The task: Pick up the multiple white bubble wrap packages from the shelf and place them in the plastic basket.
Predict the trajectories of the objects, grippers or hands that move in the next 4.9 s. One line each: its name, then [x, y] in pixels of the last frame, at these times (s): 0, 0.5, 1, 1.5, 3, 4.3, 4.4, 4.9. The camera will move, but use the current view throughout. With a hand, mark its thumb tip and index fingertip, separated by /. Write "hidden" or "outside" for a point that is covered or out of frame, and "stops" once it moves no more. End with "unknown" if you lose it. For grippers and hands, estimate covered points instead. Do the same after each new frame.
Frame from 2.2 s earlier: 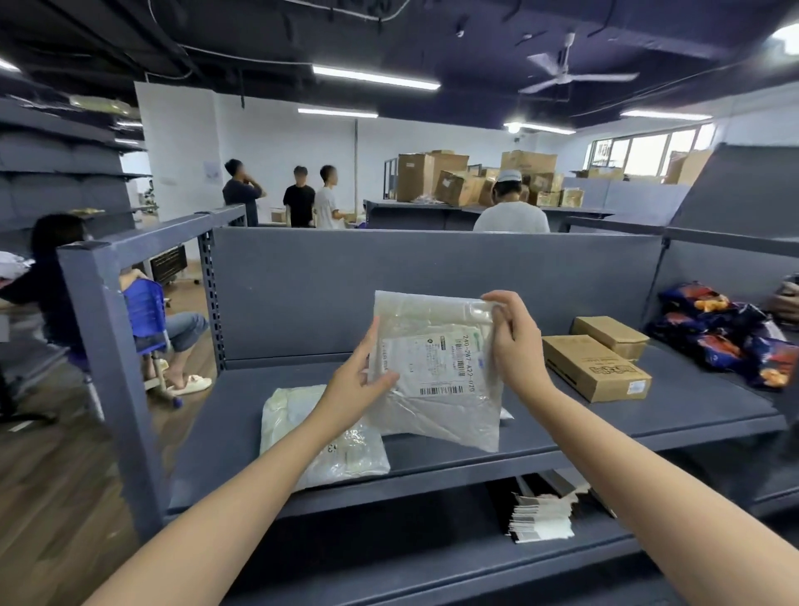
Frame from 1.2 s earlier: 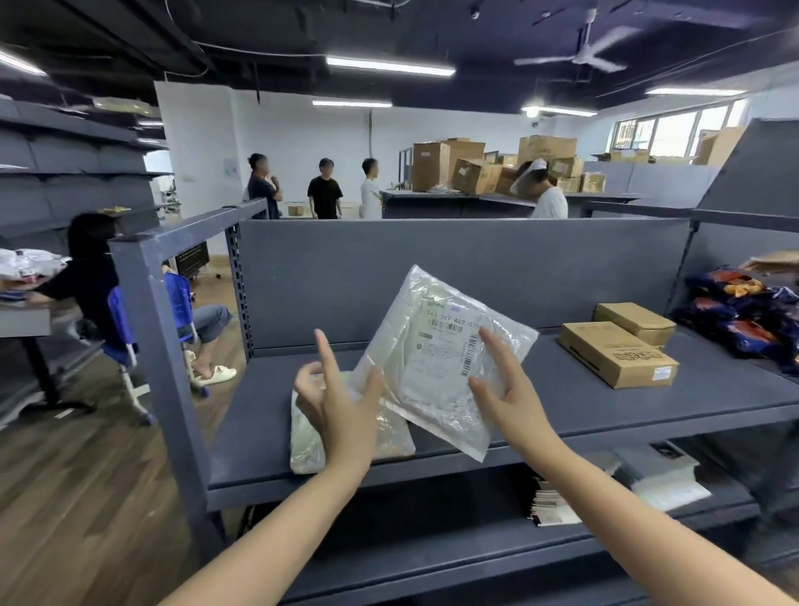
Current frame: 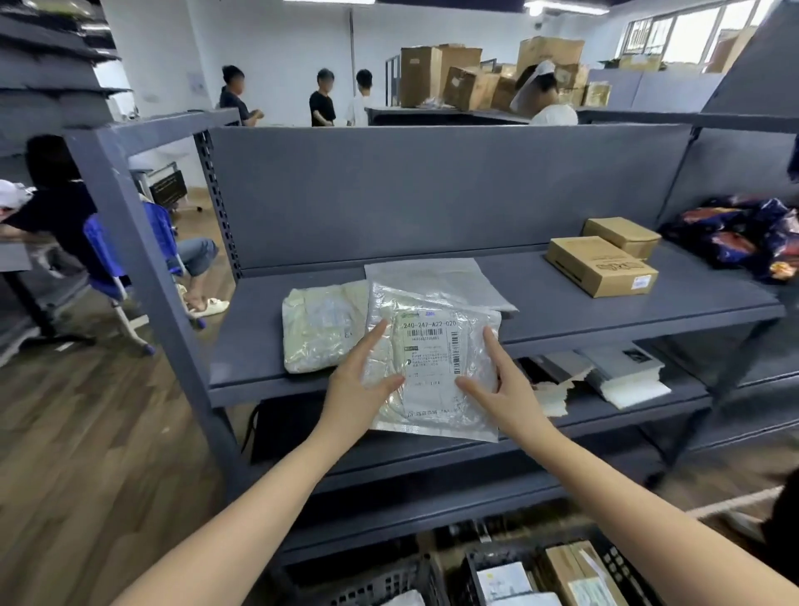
flat white bubble mailer: [432, 364] [431, 534] outside outside outside outside outside hidden
left hand: [404, 375]/[387, 316] [406, 541]/[394, 478] outside/[388, 592] outside outside [380, 600]/[374, 575] [383, 584]/[375, 556] [383, 445]/[369, 402]
right hand: [455, 378]/[482, 322] [455, 550]/[458, 471] outside/[427, 573] outside outside [413, 605]/[414, 573] [418, 588]/[417, 554] [460, 428]/[457, 385]

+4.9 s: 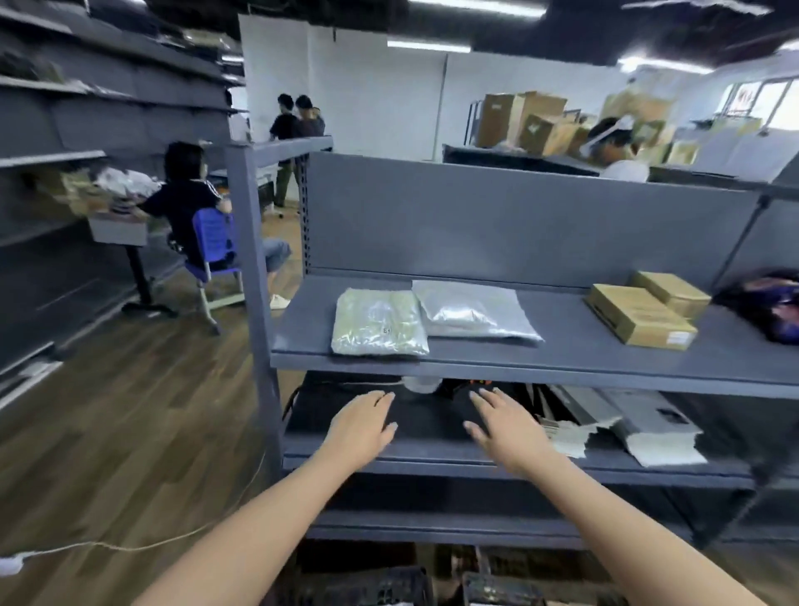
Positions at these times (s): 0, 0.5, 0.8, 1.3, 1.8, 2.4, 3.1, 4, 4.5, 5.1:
thick yellowish-white bubble mailer: [380, 322] [380, 322] [378, 318] [381, 307] [394, 286] [405, 275] [391, 351] [367, 596] outside outside
left hand: [397, 416]/[393, 381] [377, 342]/[363, 300] [366, 358]/[376, 314] [368, 318]/[375, 296] [366, 223]/[376, 221] [378, 281]/[366, 233] [362, 353]/[352, 313] outside/[333, 544] outside/[352, 599] outside
right hand: [463, 416]/[469, 383] [409, 344]/[412, 312] [393, 345]/[392, 314] [404, 326]/[401, 298] [422, 248]/[442, 197] [437, 252]/[451, 231] [419, 366]/[442, 319] outside/[417, 553] outside/[406, 604] outside

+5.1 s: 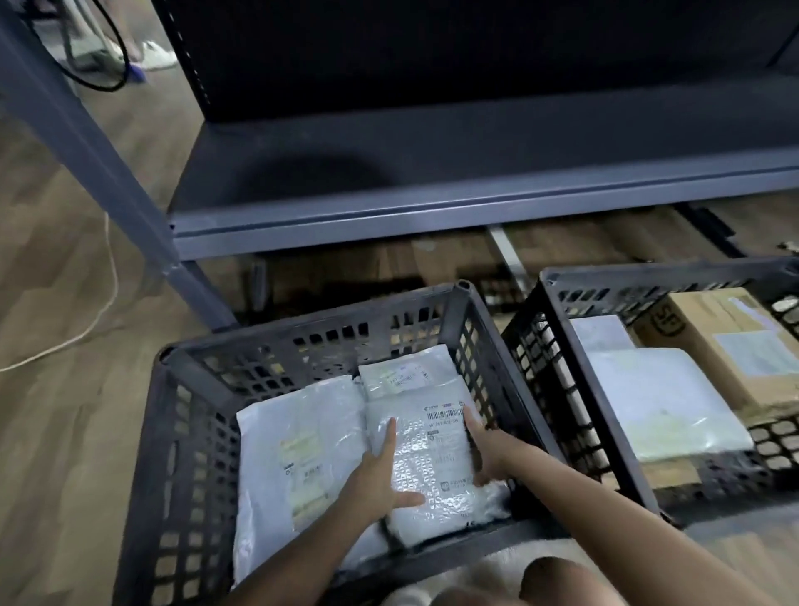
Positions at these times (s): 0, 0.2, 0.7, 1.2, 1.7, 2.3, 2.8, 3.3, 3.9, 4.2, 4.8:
left hand: [428, 500]/[392, 415] [430, 503]/[398, 419] [414, 499]/[418, 417] [413, 500]/[418, 418] [412, 508]/[419, 430] [377, 431]/[378, 372] unknown
right hand: [480, 483]/[468, 402] [484, 455]/[466, 416] [476, 442]/[441, 393] [468, 447]/[441, 400] [471, 445]/[441, 407] [445, 437]/[445, 367] unknown

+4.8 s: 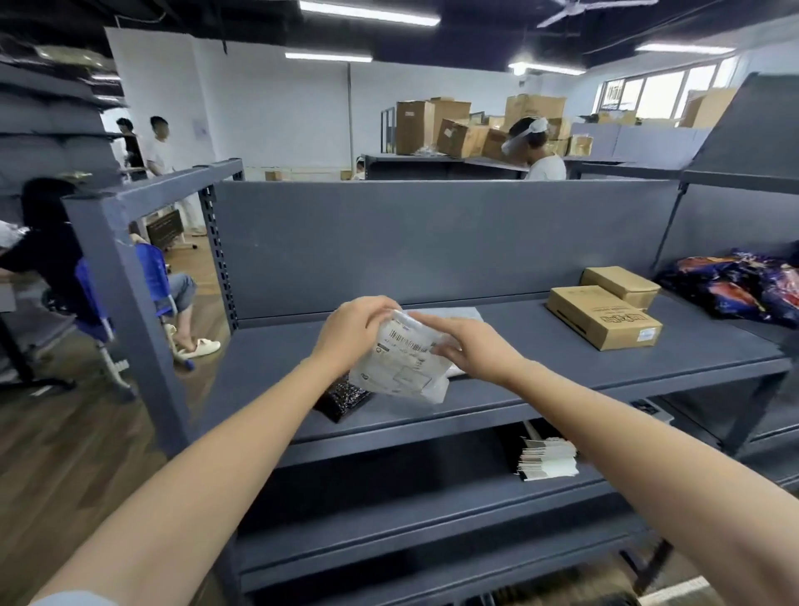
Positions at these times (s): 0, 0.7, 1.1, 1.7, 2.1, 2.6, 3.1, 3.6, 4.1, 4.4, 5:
small white bubble mailer with blue stamp: [403, 357] [427, 375] [376, 449] outside outside outside outside outside outside outside outside
left hand: [387, 311]/[399, 308] [397, 393]/[375, 336] [361, 466]/[333, 399] outside/[309, 602] outside outside outside outside outside outside outside
right hand: [429, 348]/[404, 310] [458, 385]/[490, 321] [397, 457]/[417, 389] outside/[374, 584] outside outside outside outside outside outside outside

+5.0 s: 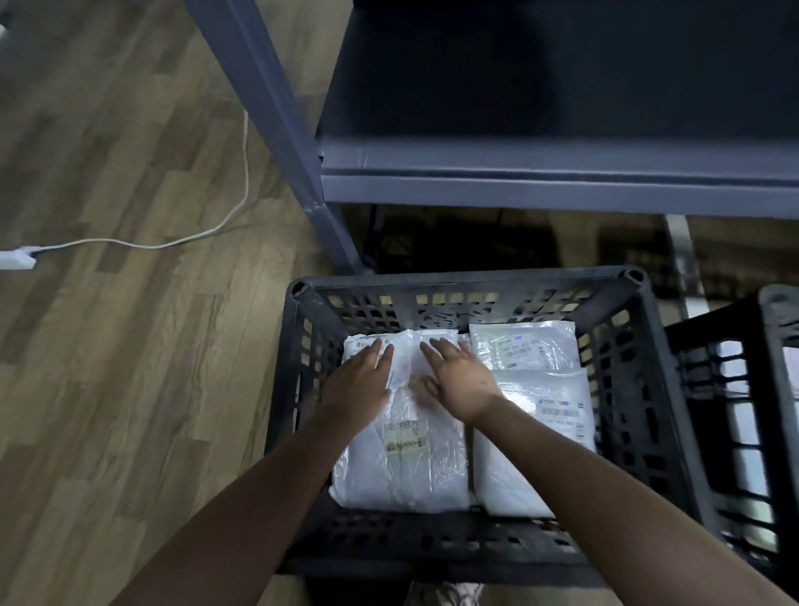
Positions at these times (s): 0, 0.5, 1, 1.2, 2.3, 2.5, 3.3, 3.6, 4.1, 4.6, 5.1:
left hand: [389, 381]/[388, 334] [307, 201]/[311, 94] unknown
right hand: [420, 367]/[422, 331] [558, 161]/[542, 91] unknown

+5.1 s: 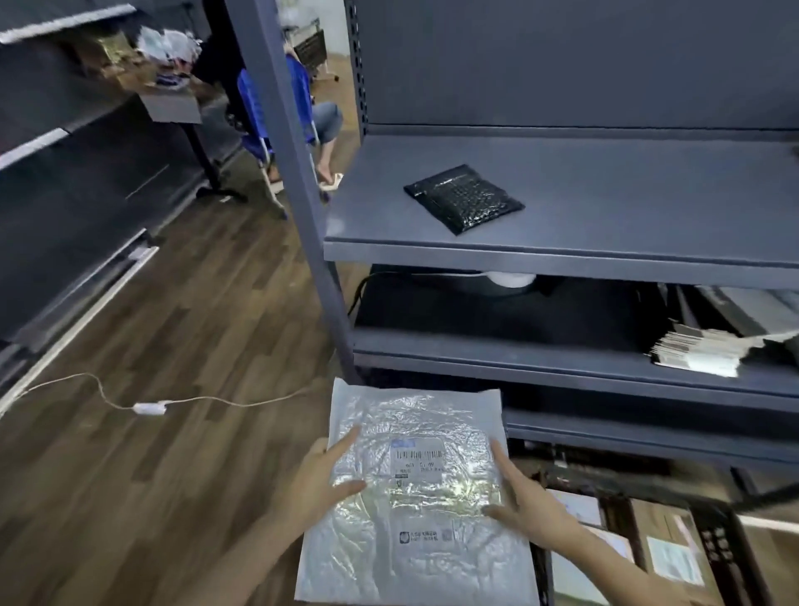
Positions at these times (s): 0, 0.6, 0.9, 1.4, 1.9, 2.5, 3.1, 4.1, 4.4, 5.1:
large white bubble mailer: [417, 497] [413, 523] [402, 524] [393, 529] stops
left hand: [368, 476]/[354, 415] [387, 512]/[377, 471] [379, 520]/[371, 484] [366, 528]/[363, 495] [364, 535]/[361, 509] [372, 538]/[369, 493] [378, 539]/[393, 487] [378, 552]/[396, 509] [384, 514]/[390, 492] [411, 413]/[413, 380]
right hand: [479, 508]/[492, 432] [449, 532]/[456, 485] [431, 530]/[436, 490] [415, 543]/[417, 498] [419, 541]/[429, 507] [417, 548]/[421, 493] [414, 544]/[415, 495] [404, 557]/[401, 513] [425, 507]/[422, 485] [459, 431]/[463, 397]

